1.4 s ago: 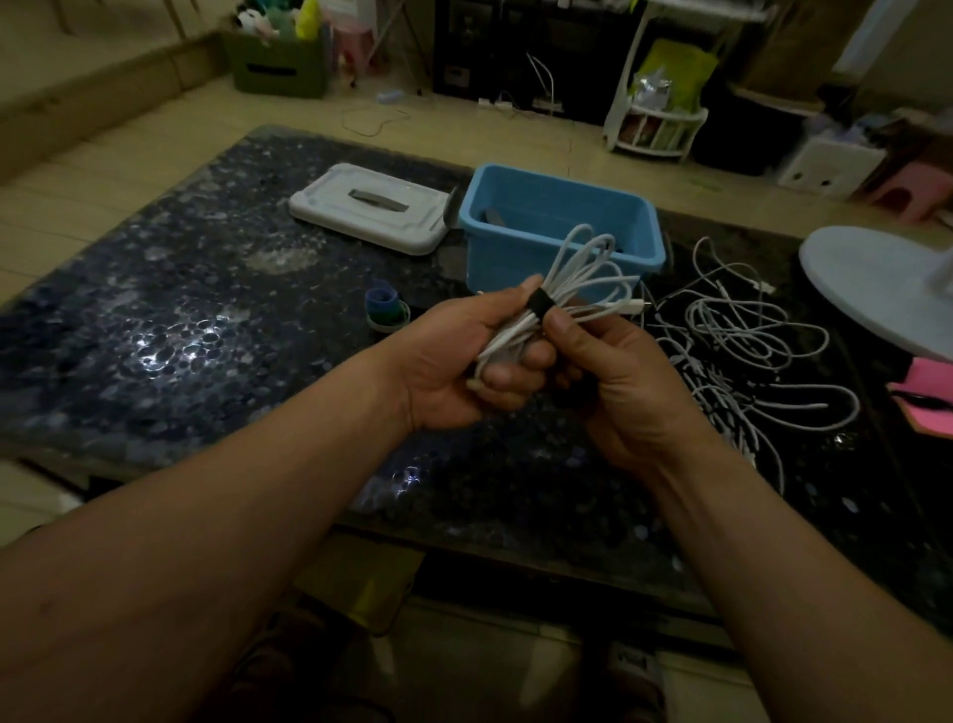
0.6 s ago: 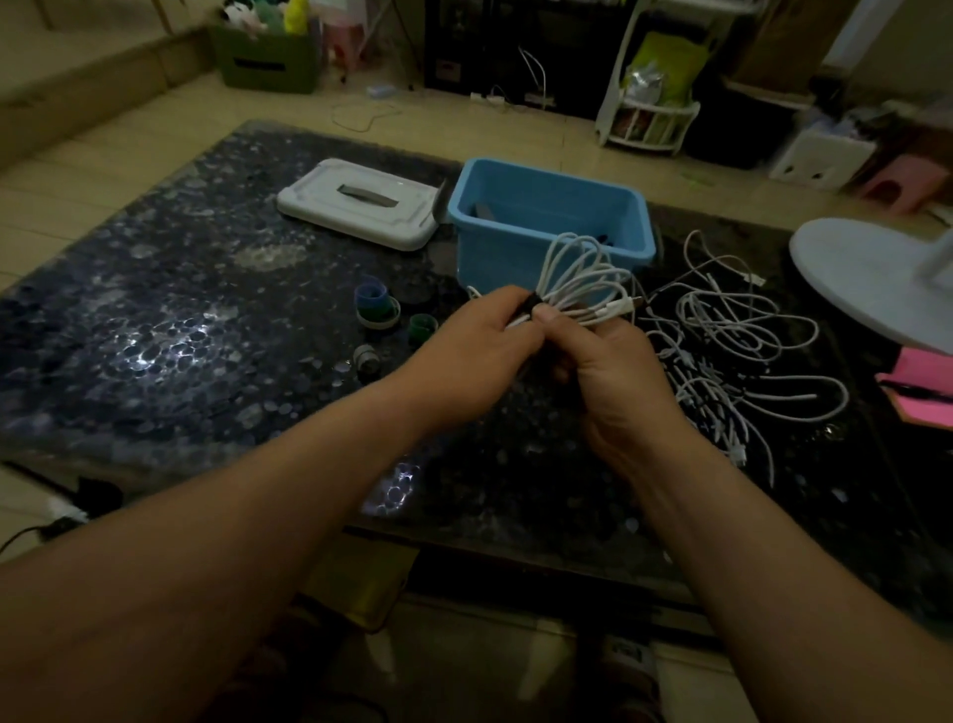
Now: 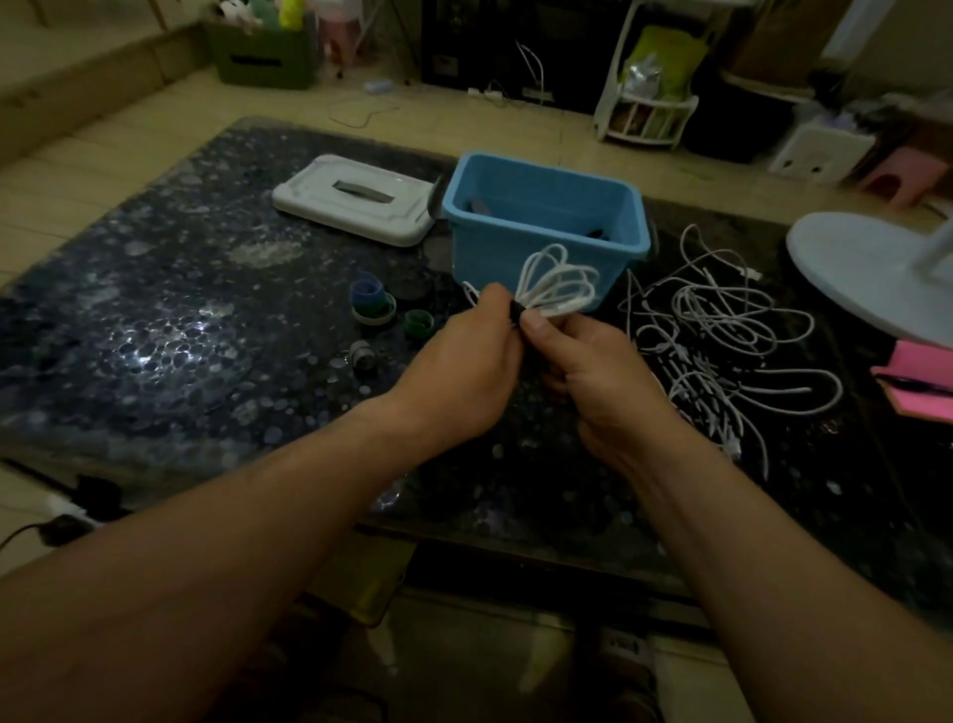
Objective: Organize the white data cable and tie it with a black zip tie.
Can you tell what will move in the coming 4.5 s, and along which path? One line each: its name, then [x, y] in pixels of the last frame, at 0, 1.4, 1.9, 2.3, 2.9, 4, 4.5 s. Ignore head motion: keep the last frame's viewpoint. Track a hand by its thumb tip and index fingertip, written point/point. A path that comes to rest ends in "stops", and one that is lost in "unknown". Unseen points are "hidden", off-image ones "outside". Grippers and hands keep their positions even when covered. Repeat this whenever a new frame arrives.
coiled white data cable: [545, 292] [535, 292] [552, 288] [534, 277] [532, 288] [612, 271] [498, 336]
black cable tie: [517, 310] [529, 295] [523, 297] [519, 298] [532, 287] hidden [518, 341]
left hand: [517, 325]/[507, 331] [526, 270]/[548, 339] [534, 360]/[536, 294] [516, 303]/[522, 318] [522, 264]/[540, 322] [441, 255]/[457, 297] [428, 280]/[444, 293]
right hand: [530, 322]/[512, 323] [537, 308]/[514, 304] [527, 315]/[513, 311] [539, 313]/[523, 327] [538, 301]/[532, 318] [596, 264]/[601, 280] [518, 361]/[529, 343]

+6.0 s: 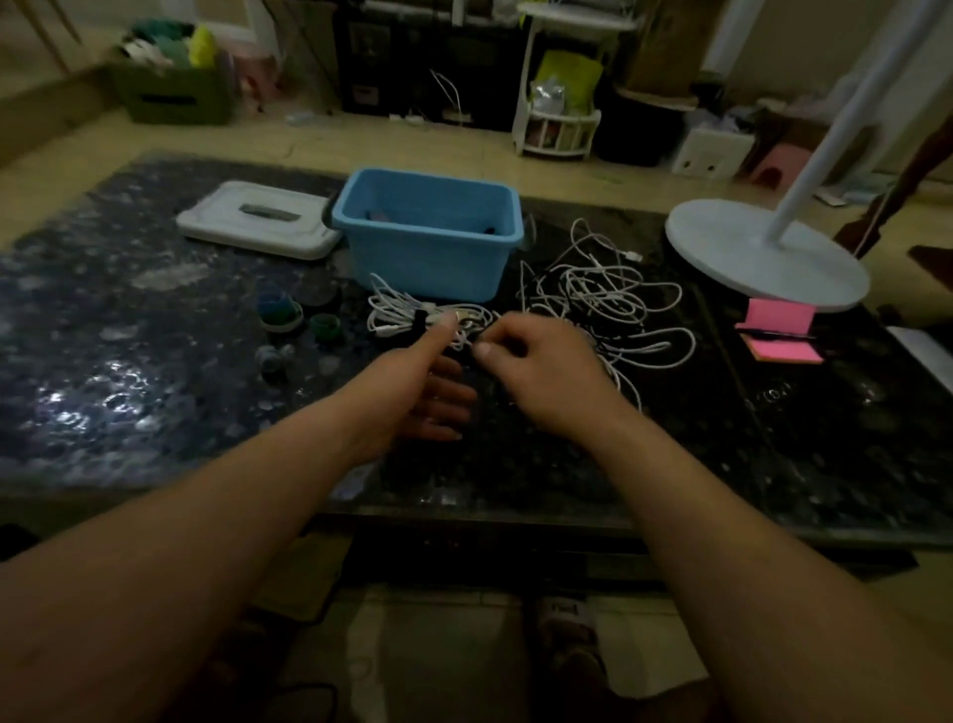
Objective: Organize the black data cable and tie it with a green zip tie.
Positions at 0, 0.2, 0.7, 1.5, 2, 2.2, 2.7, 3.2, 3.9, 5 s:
black data cable: [491, 343] [475, 351] [496, 366] [524, 303] [497, 353] [502, 349] [528, 283] [517, 303] [555, 287] [339, 255]
left hand: [465, 328]/[473, 379] [444, 344]/[455, 356] [433, 346]/[436, 367] [460, 315]/[465, 323] [452, 351]/[454, 354] [456, 359]/[456, 366] [462, 345]/[456, 338] [491, 347]/[485, 342] [466, 362]/[458, 318] [298, 276]/[322, 311]
right hand: [478, 350]/[470, 351] [527, 341]/[503, 328] [525, 354]/[527, 365] [551, 276]/[548, 280] [529, 363]/[519, 356] [525, 359]/[539, 355] [551, 284]/[559, 269] [505, 319]/[514, 300] [543, 296]/[551, 279] [383, 292]/[401, 318]

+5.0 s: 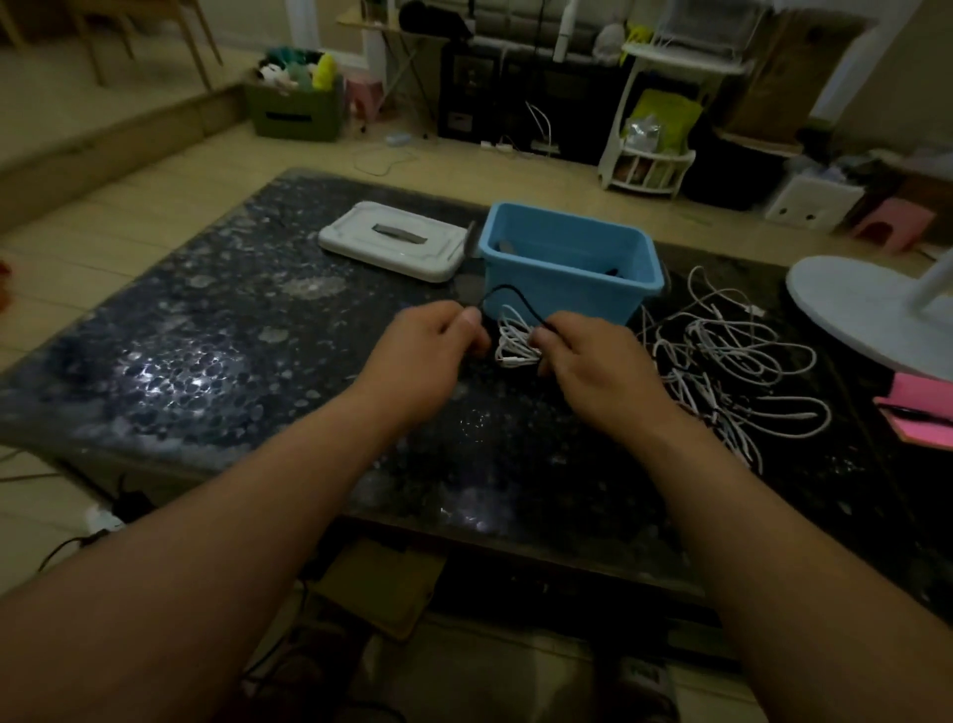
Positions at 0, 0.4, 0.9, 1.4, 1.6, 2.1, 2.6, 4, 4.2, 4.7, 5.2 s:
black data cable: [506, 291] [510, 344] [547, 338] [542, 347] [555, 329] [563, 309] [533, 333] [581, 346] [587, 344] [561, 327] [495, 287]
left hand: [471, 309]/[486, 344] [497, 285]/[523, 322] [575, 330]/[570, 362] [572, 341]/[566, 370] [576, 322]/[564, 364] [574, 305]/[583, 358] [540, 303]/[563, 336] [605, 366]/[596, 371] [598, 347]/[594, 381] [609, 329]/[614, 337] [520, 284]/[537, 297]
right hand: [539, 330]/[550, 356] [510, 369]/[509, 350] [580, 354]/[579, 362] [594, 371]/[604, 396] [682, 287]/[670, 290] [598, 332]/[606, 368] [557, 403]/[562, 400] [643, 333]/[631, 363] [624, 341]/[619, 369] [580, 365]/[574, 373] [592, 393]/[598, 403]

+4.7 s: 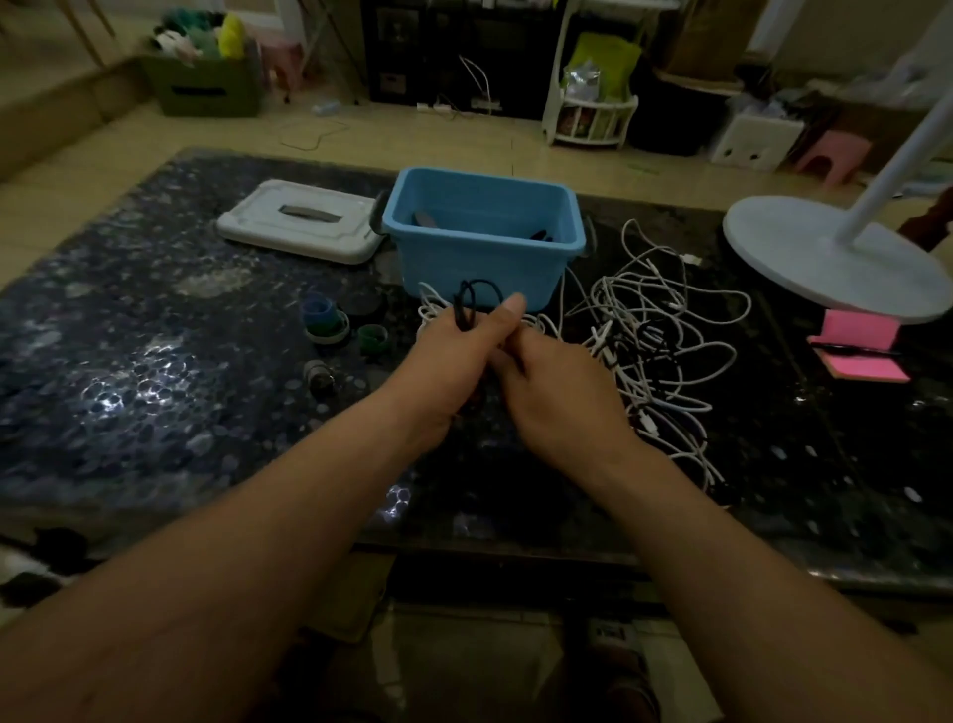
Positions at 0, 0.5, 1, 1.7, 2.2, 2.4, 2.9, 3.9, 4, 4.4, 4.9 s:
black data cable: [468, 304] [393, 267] [480, 313] [495, 316] [448, 292] [453, 283] [418, 261] [423, 302] [418, 304] [442, 322] [474, 318]
tangle of loose white cables: [649, 346] [649, 346] [649, 346] [649, 346] [665, 326] [670, 336] [643, 349] [648, 340] stops
left hand: [517, 302]/[527, 309] [418, 260]/[438, 273] [503, 311]/[500, 358] [514, 348]/[532, 346] [498, 299]/[486, 315] [502, 295]/[474, 314] [464, 252]/[432, 295] [452, 259]/[463, 288] [438, 255]/[454, 270] [462, 274]/[474, 279] [519, 297]/[503, 359]
right hand: [490, 344]/[489, 352] [514, 370]/[523, 380] [547, 339]/[555, 362] [577, 354]/[580, 359] [623, 334]/[625, 327] [605, 330]/[593, 313] [583, 303]/[574, 295] [495, 380]/[529, 404] [486, 399]/[521, 415] [455, 422]/[460, 418] [501, 385]/[508, 375]

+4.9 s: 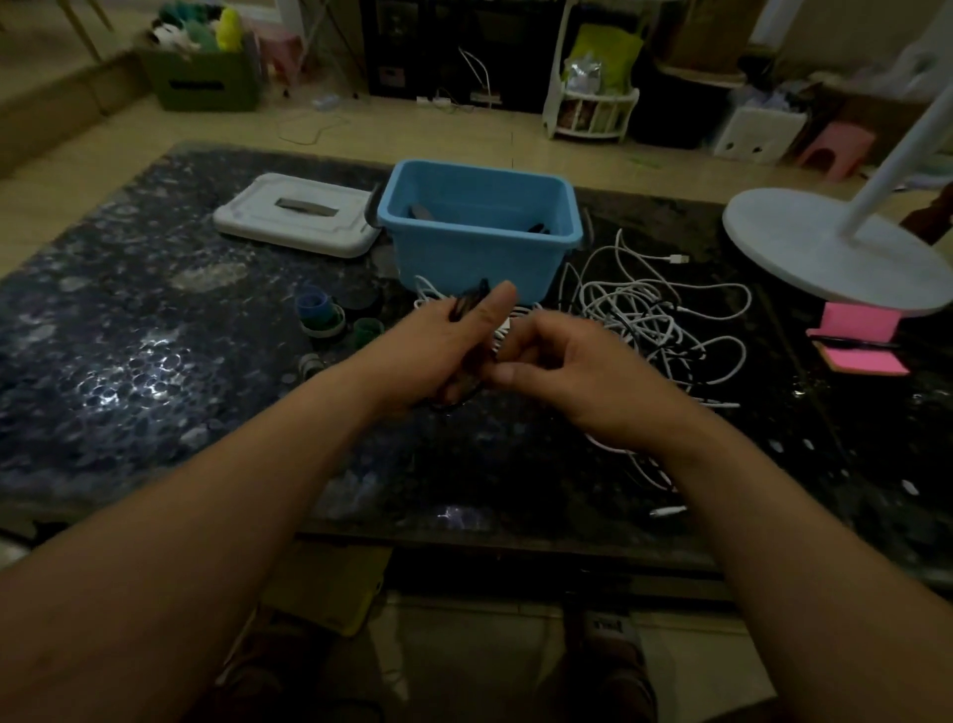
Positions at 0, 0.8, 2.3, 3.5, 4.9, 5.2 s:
black data cable: [468, 310] [424, 286] [468, 306] [517, 329] [179, 245] [172, 238]
left hand: [513, 289]/[497, 352] [467, 266]/[448, 313] [508, 312]/[519, 349] [531, 362]/[531, 380] [230, 259]/[236, 292] [229, 258]/[226, 279]
right hand: [494, 377]/[502, 367] [558, 306]/[557, 343] [556, 347]/[549, 343] [510, 310]/[495, 324] [361, 302]/[374, 314] [359, 331]/[364, 331]

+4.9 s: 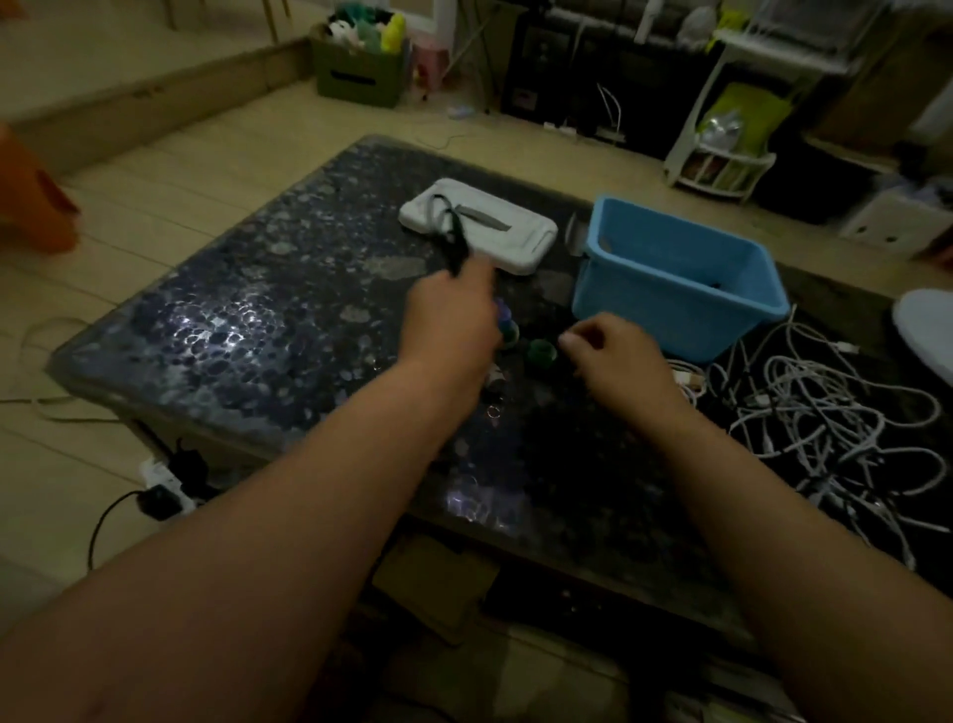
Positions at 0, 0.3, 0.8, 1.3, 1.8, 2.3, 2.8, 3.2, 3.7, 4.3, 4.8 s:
black data cable: [453, 247] [448, 240] [608, 323] [704, 369] [701, 362] [662, 340] [674, 354] [722, 376] [736, 378] [728, 373] [740, 363]
green cable tie: [541, 355] [533, 351] [652, 372] [756, 434] [753, 446] [693, 409] [710, 403] [689, 392] [700, 389] [715, 385] [722, 372]
left hand: [486, 268]/[489, 300] [485, 267]/[486, 287] [639, 362]/[636, 373] [732, 413]/[718, 416] [741, 401]/[746, 405] [694, 378]/[684, 388] [701, 384]/[689, 398] [702, 425]/[718, 440] [703, 392]/[714, 435] [697, 369]/[721, 391] [708, 364]/[726, 331]
right hand: [562, 328]/[567, 341] [536, 352]/[542, 353] [651, 386]/[653, 394] [777, 340]/[768, 348] [749, 413]/[725, 399] [697, 438]/[682, 432] [718, 410]/[703, 430] [709, 396]/[697, 417] [721, 400]/[707, 429] [735, 395]/[716, 407] [739, 387]/[709, 399]

